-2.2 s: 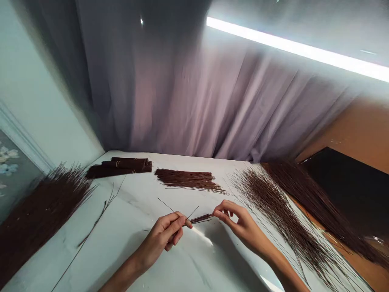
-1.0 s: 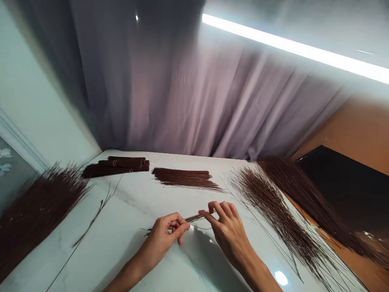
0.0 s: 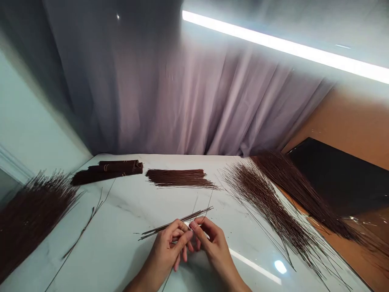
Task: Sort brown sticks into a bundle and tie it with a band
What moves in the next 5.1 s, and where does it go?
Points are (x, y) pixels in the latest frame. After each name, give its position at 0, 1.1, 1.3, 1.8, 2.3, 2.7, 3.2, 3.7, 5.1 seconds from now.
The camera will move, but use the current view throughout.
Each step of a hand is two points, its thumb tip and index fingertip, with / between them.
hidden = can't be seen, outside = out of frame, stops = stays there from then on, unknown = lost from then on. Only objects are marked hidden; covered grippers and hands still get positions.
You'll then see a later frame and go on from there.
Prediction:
thin brown stick: (184, 240) (170, 213) (162, 211) (159, 209) (158, 204) (161, 208) (165, 210) (180, 232) (173, 223)
thin brown stick: hidden hidden hidden hidden hidden (187, 186) (163, 201) (187, 223) (174, 215)
left hand: (191, 229)/(189, 238) (156, 218)/(163, 220) (149, 220)/(160, 217) (150, 213)/(160, 212) (155, 205)/(163, 211) (163, 204)/(168, 206) (168, 204)/(171, 212) (186, 235)/(180, 250) (175, 212)/(180, 222)
right hand: (194, 221)/(191, 227) (195, 184)/(194, 185) (197, 183)/(195, 185) (194, 182)/(194, 184) (196, 179)/(192, 179) (203, 193)/(202, 196) (189, 216)/(187, 221) (190, 209)/(190, 217) (197, 218)/(198, 227)

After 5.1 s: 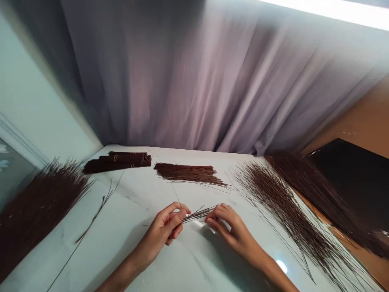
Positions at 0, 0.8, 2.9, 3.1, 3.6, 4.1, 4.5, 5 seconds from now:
thin brown stick: (184, 220) (186, 217) hidden (176, 210) (175, 212) (177, 205) (172, 204) (172, 204)
thin brown stick: (185, 212) (203, 217) hidden hidden hidden hidden hidden hidden
left hand: (187, 209)/(191, 219) (193, 220)/(190, 229) unknown
right hand: (209, 217)/(210, 226) (225, 209)/(220, 208) (208, 181)/(207, 184) (210, 180)/(206, 182) (205, 177)/(203, 180) (203, 177)/(202, 180) (208, 175)/(202, 176) (209, 177)/(199, 174)

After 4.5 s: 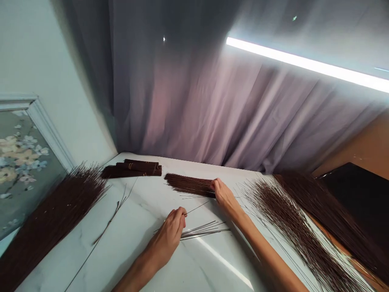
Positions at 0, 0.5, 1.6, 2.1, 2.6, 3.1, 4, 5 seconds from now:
thin brown stick: (184, 215) (183, 215) (184, 216) (190, 228) (192, 233) (189, 231) (194, 229) hidden
thin brown stick: hidden hidden (182, 206) (190, 219) (193, 224) (194, 224) (227, 238) hidden
left hand: (182, 216)/(187, 224) (184, 212)/(188, 219) (190, 210)/(190, 223) (198, 223)/(197, 238) (198, 227)/(196, 242) (195, 219)/(199, 234) (207, 242)/(202, 254) (192, 232)/(192, 232)
right hand: (217, 189)/(211, 189) (218, 192)/(208, 188) (209, 230)/(202, 228) (212, 240)/(206, 247) (211, 237)/(208, 246) (217, 235)/(213, 243) (211, 236)/(196, 228) (269, 204)/(269, 214)

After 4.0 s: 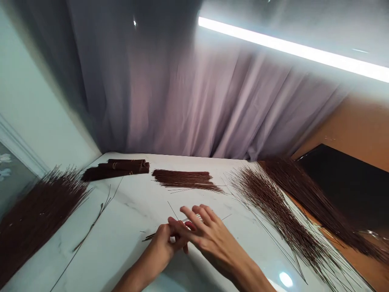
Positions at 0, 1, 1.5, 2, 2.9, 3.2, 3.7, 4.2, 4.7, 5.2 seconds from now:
thin brown stick: (180, 221) hidden hidden (174, 212) (173, 209) (173, 212) (174, 274) (178, 272) (181, 270) (188, 251)
thin brown stick: hidden hidden hidden hidden (181, 199) (178, 202) (179, 209) (175, 222) (172, 235) (162, 244)
left hand: (193, 232)/(189, 244) (180, 224)/(180, 224) (172, 225)/(175, 230) (166, 215)/(172, 223) (176, 208)/(179, 217) (179, 205)/(177, 216) (187, 247)/(183, 238) (190, 282)/(183, 276) (192, 277)/(191, 267) (189, 251)/(193, 256)
right hand: (196, 225)/(180, 220) (250, 188)/(251, 198) (213, 189)/(212, 186) (207, 181)/(203, 184) (204, 220)/(196, 214) (204, 225)/(193, 216) (199, 227)/(191, 223) (193, 241)/(196, 246) (214, 266)/(204, 269) (208, 234)/(205, 238)

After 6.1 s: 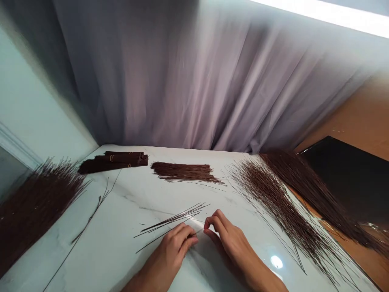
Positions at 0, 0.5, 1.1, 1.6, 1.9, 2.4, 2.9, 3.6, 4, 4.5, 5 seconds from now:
thin brown stick: (185, 238) (169, 216) (170, 219) (171, 221) (174, 224) (176, 230) (176, 229) (176, 228) (177, 222) (179, 222) hidden
thin brown stick: (162, 236) (178, 204) (177, 207) (176, 209) (178, 212) (181, 223) (184, 224) (183, 218) (202, 213) (218, 218) hidden
left hand: (194, 235)/(196, 246) (179, 203)/(181, 217) (179, 205)/(183, 221) (179, 206)/(182, 225) (182, 212)/(184, 232) (187, 221)/(186, 244) (191, 230)/(187, 252) (182, 212)/(187, 229) (189, 220)/(184, 231) (196, 226)/(187, 236) (189, 218)/(188, 229)
right hand: (213, 227)/(207, 228) (207, 229)/(199, 216) (207, 228)/(201, 230) (207, 228)/(201, 228) (205, 226)/(203, 235) (205, 249)/(200, 254) (204, 240)/(201, 248) (216, 220)/(213, 225) (218, 199)/(216, 202) (195, 219)/(178, 214) (213, 204)/(204, 199)

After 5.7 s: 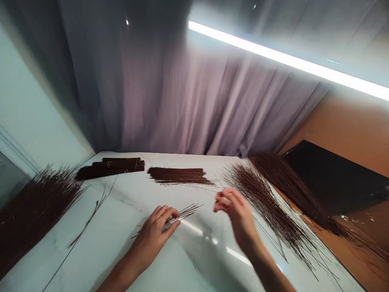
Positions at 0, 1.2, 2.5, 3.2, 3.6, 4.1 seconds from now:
thin brown stick: hidden (191, 183) (170, 205) (175, 212) stops
left hand: (181, 221)/(181, 224) (171, 208)/(172, 215) (172, 201)/(172, 213) (179, 215)/(178, 230) (178, 212)/(176, 226) (178, 211)/(176, 225)
right hand: (226, 191)/(224, 198) (214, 193)/(208, 193) (199, 222)/(195, 227) (194, 239)/(191, 249) (195, 232)/(188, 239) (198, 238)/(191, 243)

